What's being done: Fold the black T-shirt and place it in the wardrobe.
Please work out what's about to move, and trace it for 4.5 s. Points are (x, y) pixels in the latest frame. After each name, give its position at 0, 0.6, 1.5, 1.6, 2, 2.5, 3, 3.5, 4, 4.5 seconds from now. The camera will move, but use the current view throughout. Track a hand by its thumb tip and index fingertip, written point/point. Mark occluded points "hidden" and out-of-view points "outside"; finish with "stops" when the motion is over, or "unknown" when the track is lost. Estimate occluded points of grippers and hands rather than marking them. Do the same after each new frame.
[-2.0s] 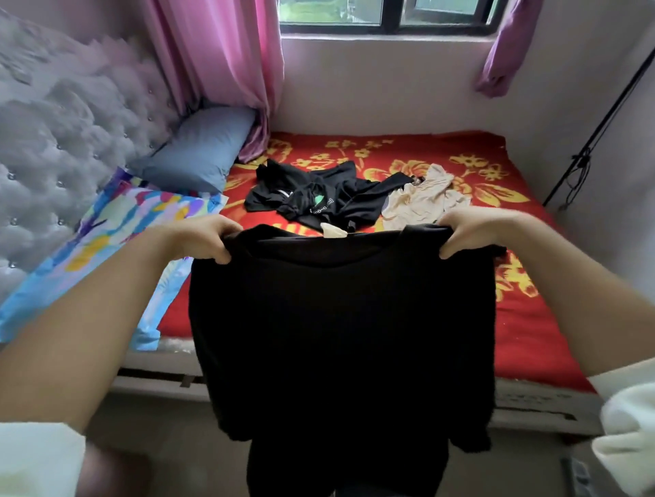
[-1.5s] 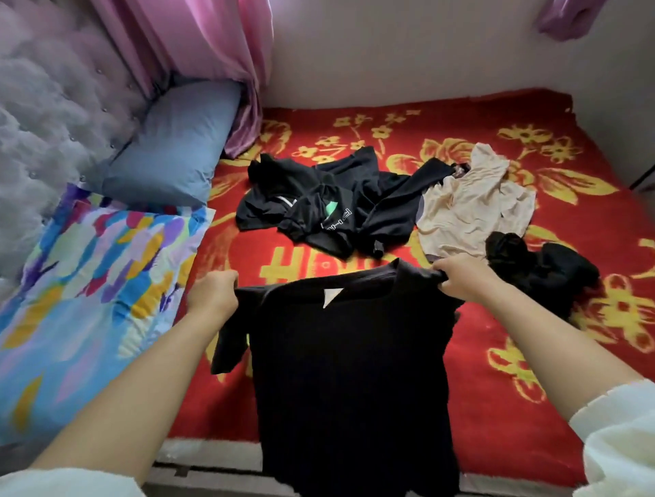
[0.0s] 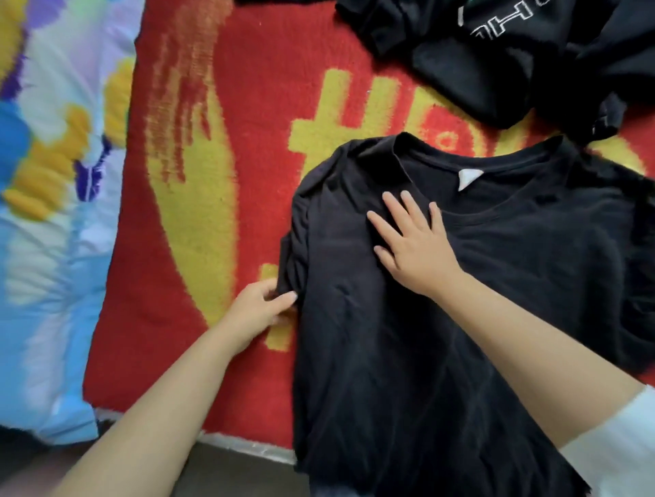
black T-shirt: (461, 328) (406, 336) (332, 323) (327, 328) (388, 335) (438, 342) (444, 331) (407, 336) (391, 326) (439, 323)
left hand: (300, 298)/(301, 288) (145, 254)/(103, 247) (163, 305)/(173, 312) (167, 298)/(166, 300) (203, 270)/(185, 256) (366, 373)/(368, 307) (297, 362)/(301, 347) (299, 341)/(278, 342) (303, 344)/(275, 348) (303, 323)/(283, 339)
right hand: (377, 251)/(375, 229) (369, 250)/(370, 206) (265, 179)/(266, 141) (264, 191)/(271, 143) (313, 274)/(311, 241) (475, 294)/(477, 288) (416, 271)/(429, 267) (313, 192)/(328, 148) (279, 170)/(282, 127) (463, 295)/(478, 284)

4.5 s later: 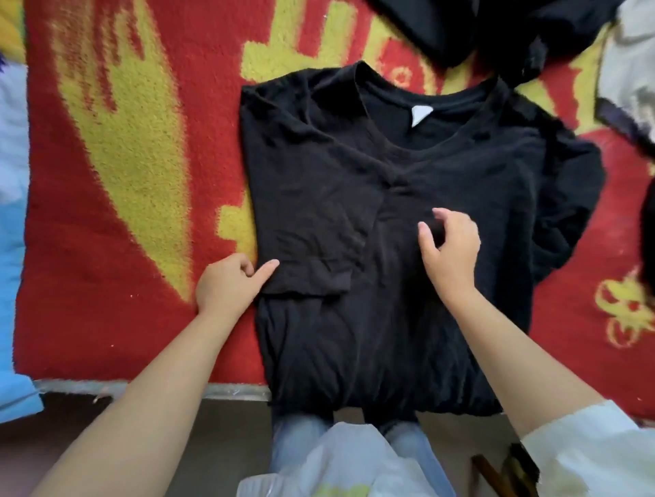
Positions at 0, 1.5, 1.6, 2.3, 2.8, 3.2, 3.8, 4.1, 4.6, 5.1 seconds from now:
black T-shirt: (399, 251) (475, 266) (490, 267) (452, 271) (465, 270) (483, 261) (480, 263) (444, 266) (437, 264) (417, 273)
left hand: (272, 262)/(252, 280) (447, 281)/(436, 254) (436, 266)/(432, 256) (446, 226)/(433, 187) (490, 174)/(476, 145) (552, 140)/(553, 138) (513, 171)/(504, 124) (476, 300)/(453, 287) (461, 291)/(467, 306) (357, 373)/(323, 362)
right hand: (420, 222)/(431, 215) (596, 236)/(595, 234) (545, 262)/(555, 240) (539, 294)/(524, 272) (536, 299)/(523, 289) (551, 301)/(549, 283) (538, 305)/(537, 274) (529, 296)/(521, 261) (535, 296)/(527, 255) (507, 353)/(527, 327)

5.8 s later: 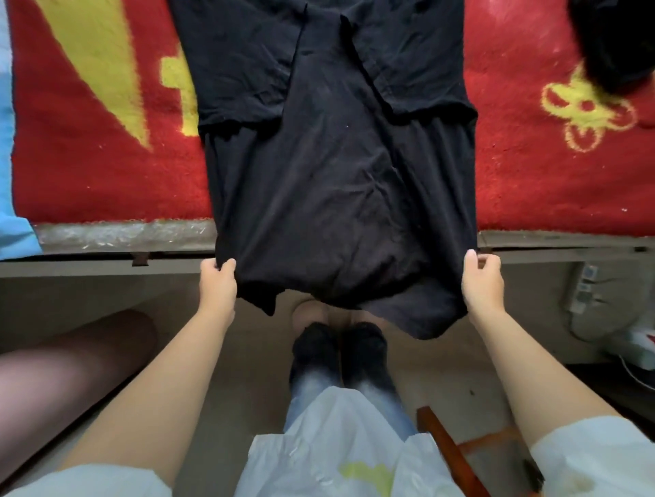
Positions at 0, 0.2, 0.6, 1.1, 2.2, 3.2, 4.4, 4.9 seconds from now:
black T-shirt: (338, 138) (338, 160) (344, 186) (360, 237) (336, 76) (346, 71) (342, 89) (340, 94)
left hand: (230, 257)/(228, 257) (254, 299)/(260, 295) (245, 364)/(245, 354) (247, 445)/(241, 437) (137, 45)/(113, 22) outside (209, 193)/(194, 212) (195, 226)/(185, 228)
right hand: (469, 256)/(471, 258) (460, 309)/(464, 297) (497, 332)/(485, 328) (513, 388)/(521, 397) outside outside (476, 165)/(490, 152) (502, 179)/(508, 170)

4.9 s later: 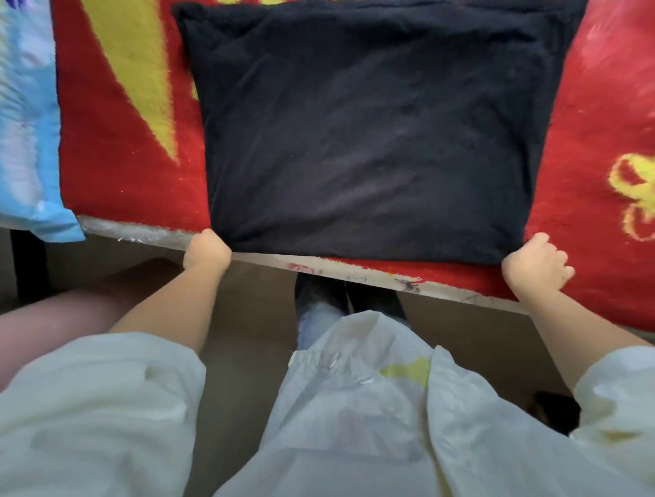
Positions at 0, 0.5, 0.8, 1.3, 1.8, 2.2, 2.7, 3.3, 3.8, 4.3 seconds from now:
black T-shirt: (374, 133) (382, 132) (432, 109) (463, 170) (364, 123) (289, 130) (277, 128) (292, 131) (269, 104) (282, 98)
left hand: (212, 244)/(205, 240) (384, 184)/(397, 167) (504, 114)/(564, 76) (516, 67)/(516, 66) (344, 23)/(374, 12) (216, 39)/(241, 35) (185, 188)/(224, 180) (199, 218)/(240, 208) (212, 136)/(224, 116) (257, 112)/(246, 76)
right hand: (528, 257)/(540, 245) (494, 234)/(514, 230) (494, 254)/(506, 249) (508, 269)/(506, 257) (368, 255)/(388, 256) (219, 239)/(230, 239) (317, 248)/(314, 229) (365, 217)/(344, 212) (345, 157)/(332, 150) (319, 117)/(332, 89)

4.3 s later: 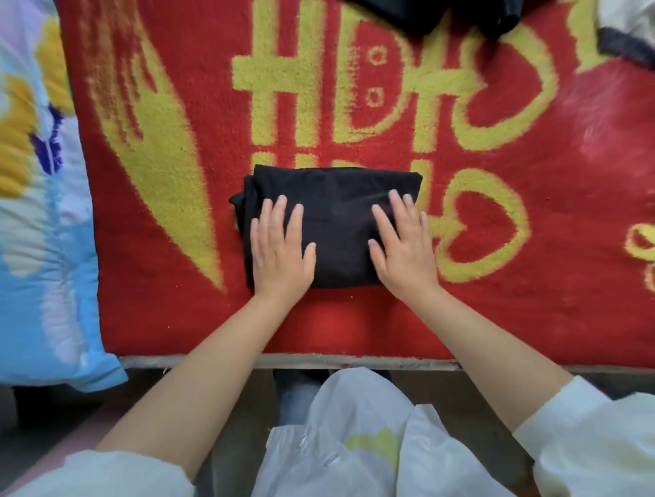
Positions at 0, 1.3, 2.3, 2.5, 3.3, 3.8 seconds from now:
black T-shirt: (333, 225) (285, 338) outside hidden hidden hidden
left hand: (312, 243)/(294, 209) (244, 358)/(240, 343) outside unknown
right hand: (371, 239)/(377, 210) (332, 321)/(328, 296) unknown

